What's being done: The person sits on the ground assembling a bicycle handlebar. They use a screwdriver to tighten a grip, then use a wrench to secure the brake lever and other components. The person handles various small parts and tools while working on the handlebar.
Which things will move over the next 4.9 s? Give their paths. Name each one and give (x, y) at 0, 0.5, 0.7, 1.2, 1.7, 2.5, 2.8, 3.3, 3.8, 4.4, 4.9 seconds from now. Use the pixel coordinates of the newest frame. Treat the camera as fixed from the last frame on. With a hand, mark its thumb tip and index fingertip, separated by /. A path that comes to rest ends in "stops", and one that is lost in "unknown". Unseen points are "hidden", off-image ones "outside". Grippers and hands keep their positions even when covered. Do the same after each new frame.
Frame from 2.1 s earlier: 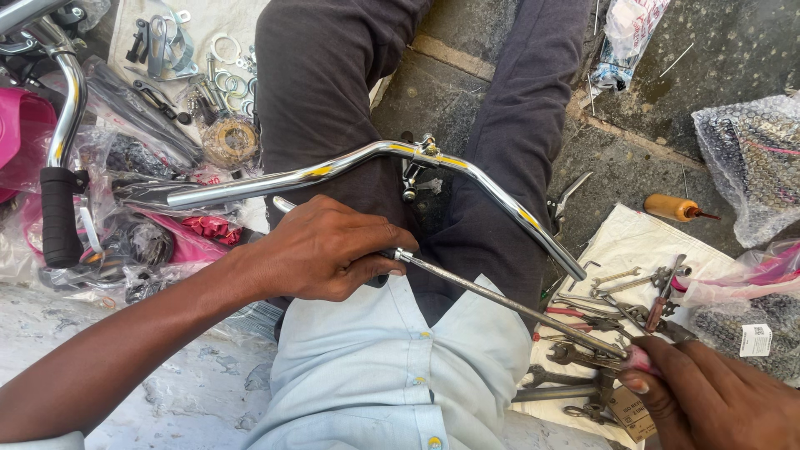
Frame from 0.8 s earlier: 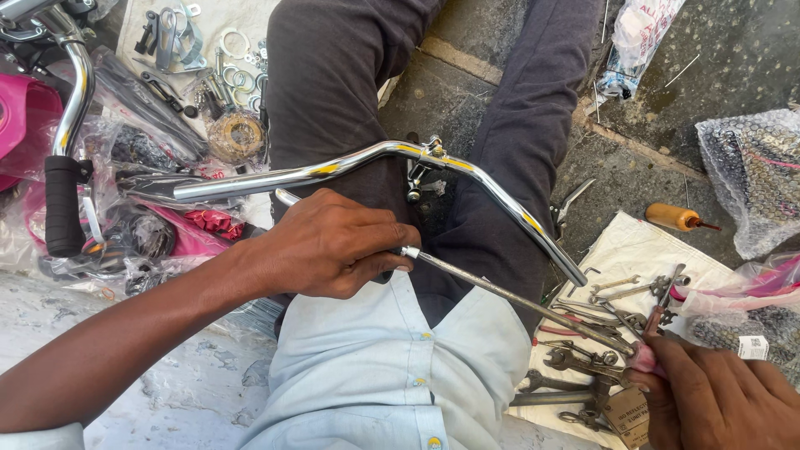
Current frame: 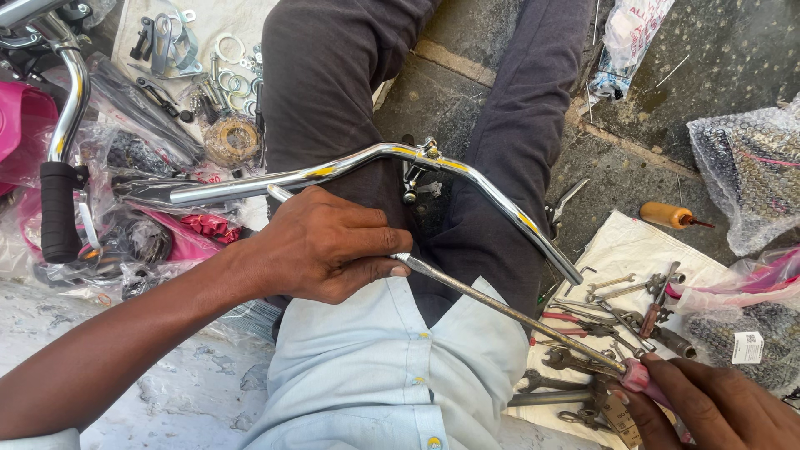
long pink-handled screwdriver: (550, 333) (544, 339) (543, 343) (545, 340) (546, 343) (569, 338) (604, 304) (675, 255) (532, 201) (787, 266) (572, 303)
black and silver brake lever: (375, 254) (376, 254) (375, 255) (376, 256) (376, 255) (367, 243) (384, 252) (382, 243) (382, 199) (554, 281) (394, 254)
black and silver brake lever: (556, 211) (556, 211) (556, 211) (556, 211) (556, 211) (556, 211) (556, 211) (556, 211) (556, 211) (644, 260) (419, 183)
left hand: (401, 278)/(407, 249) (395, 273)/(410, 248) (394, 274)/(409, 249) (396, 280)/(406, 249) (399, 280)/(405, 247) (395, 265)/(394, 230) (395, 257)/(392, 232) (389, 208)/(404, 194) (402, 144)/(394, 169) (629, 283)/(608, 252) (461, 200)/(474, 186)
right hand: (628, 389)/(652, 356) (622, 396)/(630, 369) (629, 395)/(624, 382) (619, 401)/(633, 366) (624, 390)/(614, 378) (657, 372)/(632, 363) (678, 362)/(639, 351) (641, 298)/(650, 295) (516, 228)/(524, 241) (678, 298)/(677, 291) (594, 379)/(616, 335)

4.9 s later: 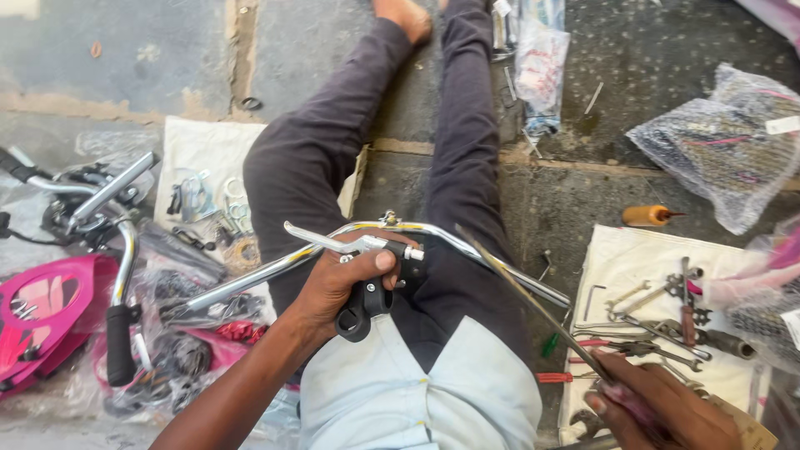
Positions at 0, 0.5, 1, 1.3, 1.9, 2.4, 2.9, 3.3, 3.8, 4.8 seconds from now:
long pink-handled screwdriver: (556, 328) (548, 334) (534, 341) (472, 244) (515, 262) (518, 320) (519, 318) (517, 309) (521, 319) (529, 326)
black and silver brake lever: (354, 312) (320, 332) (316, 334) (353, 354) (349, 351) (289, 317) (289, 318) (294, 320) (292, 324) (298, 338)
black and silver brake lever: (369, 254) (336, 274) (332, 276) (376, 312) (365, 303) (312, 254) (315, 255) (321, 257) (325, 261) (328, 268)
left hand: (393, 259)/(410, 246) (355, 284)/(358, 256) (352, 286)/(358, 260) (400, 340)/(401, 304) (391, 315)/(390, 293) (319, 244)/(320, 243) (324, 247)/(328, 251) (334, 249)/(339, 255) (341, 256)/(340, 258) (345, 267)/(343, 264)
right hand: (598, 399)/(605, 350) (600, 410)/(603, 361) (588, 407)/(592, 364) (465, 336)/(457, 333) (479, 340)/(481, 300) (596, 397)/(581, 343) (608, 389)/(586, 348) (614, 381)/(590, 343) (591, 376)/(605, 347) (597, 385)/(611, 357)

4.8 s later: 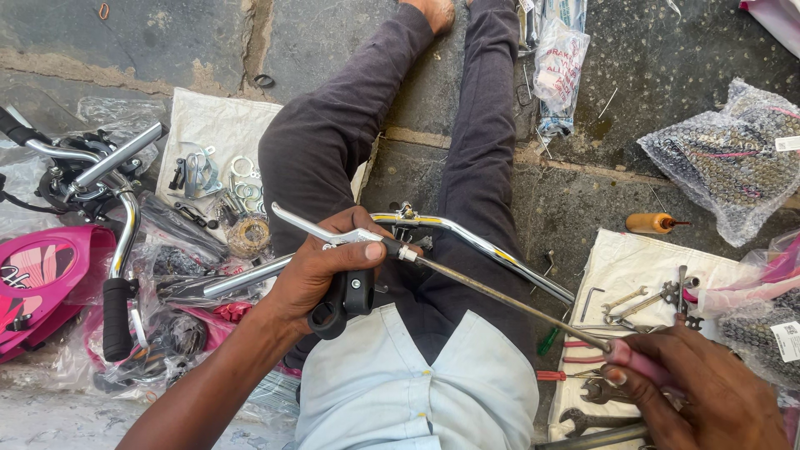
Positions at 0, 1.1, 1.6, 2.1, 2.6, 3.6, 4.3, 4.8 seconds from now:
long pink-handled screwdriver: (546, 319) (547, 332) (548, 335) (547, 335) (551, 344) (547, 345) (569, 252) (548, 262)
black and silver brake lever: (328, 312) (327, 315) (331, 318) (333, 319) (335, 318) (332, 314) (342, 289) (394, 288)
black and silver brake lever: (360, 245) (359, 247) (363, 252) (365, 253) (369, 251) (367, 248) (383, 231) (411, 228)
left hand: (378, 245)/(374, 242) (384, 255)/(382, 249) (387, 259)/(384, 252) (390, 265)/(386, 256) (394, 264)/(389, 257) (390, 262)/(387, 251) (372, 213)/(391, 197) (427, 226)/(418, 220)
right hand: (613, 380)/(628, 354) (605, 387)/(620, 363) (614, 375)/(612, 368) (605, 387)/(617, 382) (616, 381)/(614, 382) (608, 378)/(607, 383) (572, 278)/(581, 280) (596, 258)/(591, 258)

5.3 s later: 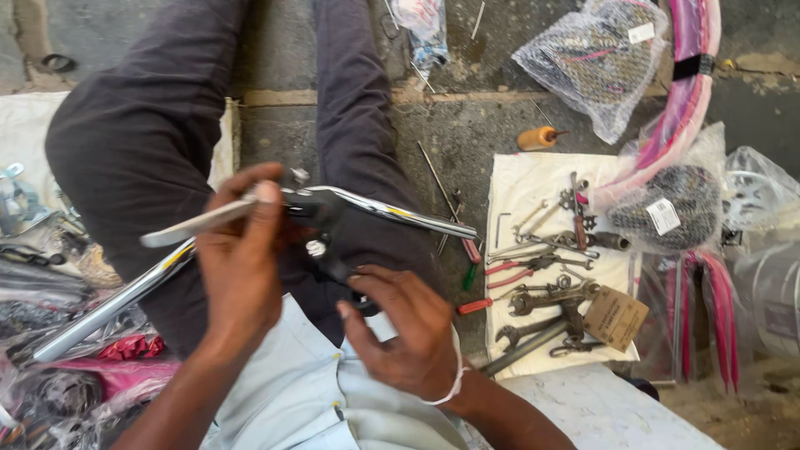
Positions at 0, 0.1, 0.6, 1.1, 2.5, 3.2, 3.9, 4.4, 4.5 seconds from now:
chrome handlebar with yellow marks: (338, 195) (338, 195) (338, 195) (338, 195) (338, 195) (338, 195) (277, 185) (261, 164) (263, 168)
black and silver brake lever: (340, 273) (430, 230) (441, 121) stops
black and silver brake lever: (281, 204) (231, 186) (311, 212) (343, 209) (367, 231) (354, 224) outside outside outside
small Allen key: (499, 228) (499, 228) hidden hidden (364, 263) (354, 251) hidden hidden hidden
left hand: (271, 185)/(275, 171) (231, 170)/(226, 145) (320, 232)/(294, 202) (334, 241)/(307, 227) (342, 262)/(333, 245) (332, 247)/(325, 236) outside outside/(39, 263) outside/(38, 259)
right hand: (358, 298)/(371, 271) (462, 244)/(471, 232) (504, 224)/(514, 220) (496, 228)/(503, 226) (362, 267)/(358, 270) (350, 267)/(344, 266) (455, 187)/(463, 187) (434, 189)/(440, 191) (434, 189)/(440, 191)

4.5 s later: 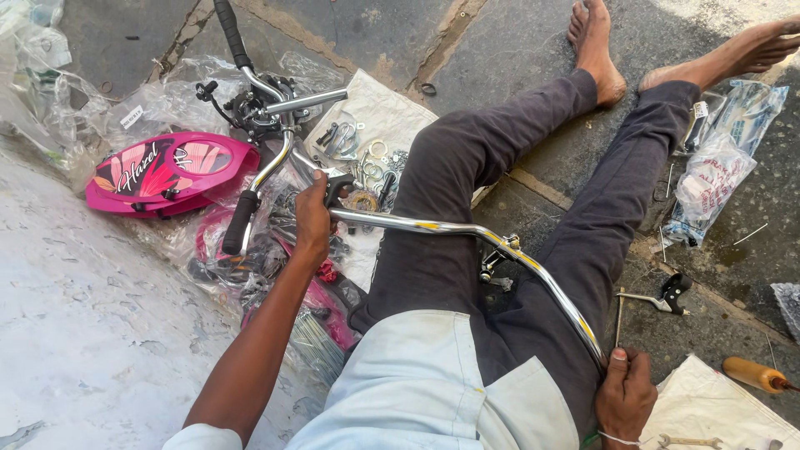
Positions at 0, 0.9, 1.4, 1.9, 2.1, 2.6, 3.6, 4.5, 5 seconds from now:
black and silver brake lever: (668, 297) (668, 297) (668, 297) (688, 285) (772, 301) (682, 311) (609, 322) (598, 311) (605, 311)
black and silver brake lever: (331, 183) (391, 186) (380, 188) (396, 194) stops
small Allen key: hidden hidden hidden hidden hidden hidden (569, 359) (668, 400) (720, 422)
left hand: (317, 171)/(345, 197) (368, 191)/(377, 188) (345, 196)/(358, 203) unknown
right hand: (619, 349)/(619, 355) (629, 347)/(627, 356) (695, 327)/(705, 325) (669, 316)/(662, 331) (724, 367)/(731, 373) (691, 408)/(695, 414) (580, 370)/(556, 391) (594, 384)/(601, 382) (681, 412)/(664, 410)

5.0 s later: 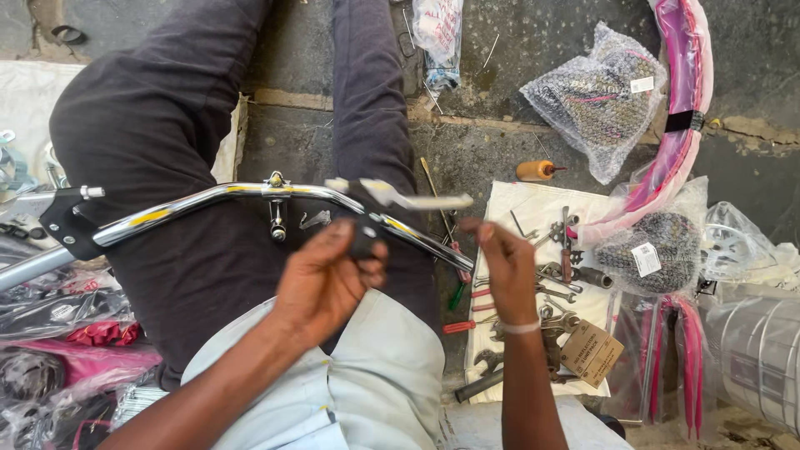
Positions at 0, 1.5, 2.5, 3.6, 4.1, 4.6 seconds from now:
chrome handlebar with yellow marks: (269, 190) (249, 189) (269, 214) (210, 208) stops
black and silver brake lever: (372, 206) (423, 199) hidden (408, 196) stops
clear plastic bag of black grips: hidden hidden outside (338, 349) (292, 353) (303, 371)
white plastic packet with red print: (436, 21) (436, 21) outside outside stops
left hand: (344, 227)/(355, 229) (339, 194)/(323, 185) (339, 215)/(316, 197) (378, 262)/(394, 265) (321, 241)/(327, 252) (312, 279)/(337, 290)
right hand: (484, 230)/(476, 232) (418, 214)/(438, 232) outside (418, 281)/(420, 260) (380, 411)/(394, 405) (356, 324)/(369, 283)

